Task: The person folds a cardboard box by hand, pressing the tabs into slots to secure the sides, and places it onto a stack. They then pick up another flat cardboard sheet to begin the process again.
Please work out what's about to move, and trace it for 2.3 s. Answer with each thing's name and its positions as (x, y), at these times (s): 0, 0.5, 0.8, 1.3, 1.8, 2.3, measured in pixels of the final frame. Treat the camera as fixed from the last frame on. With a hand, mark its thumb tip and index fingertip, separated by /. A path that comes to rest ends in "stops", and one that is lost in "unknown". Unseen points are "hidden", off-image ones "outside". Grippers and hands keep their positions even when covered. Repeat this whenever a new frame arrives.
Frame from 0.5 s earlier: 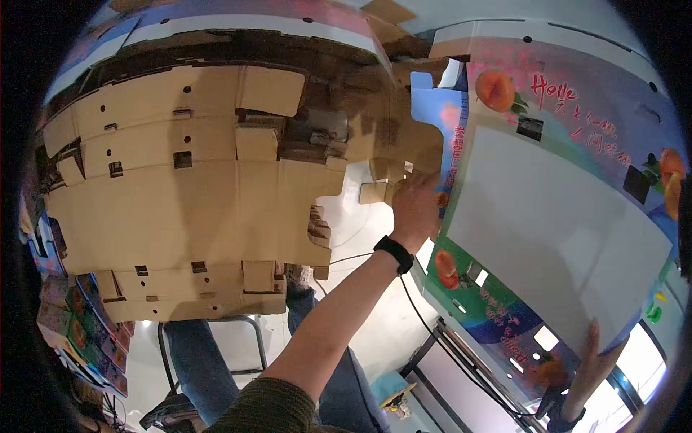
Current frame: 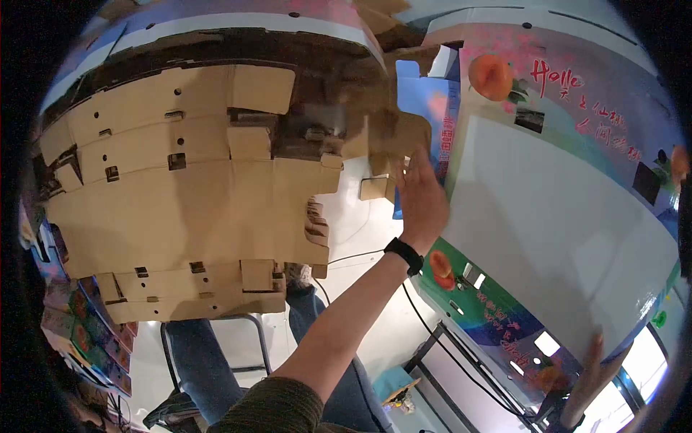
colorful peach-print cardboard box: (554, 220) (557, 234) (551, 237) (544, 230) stops
left hand: (432, 181)/(417, 145) (349, 236)/(339, 190) (195, 318)/(183, 286) unknown
right hand: (603, 334)/(626, 327) (601, 325)/(628, 317) (595, 327)/(628, 317) (571, 384)/(617, 369) (304, 425)/(317, 409) (279, 416)/(285, 408)

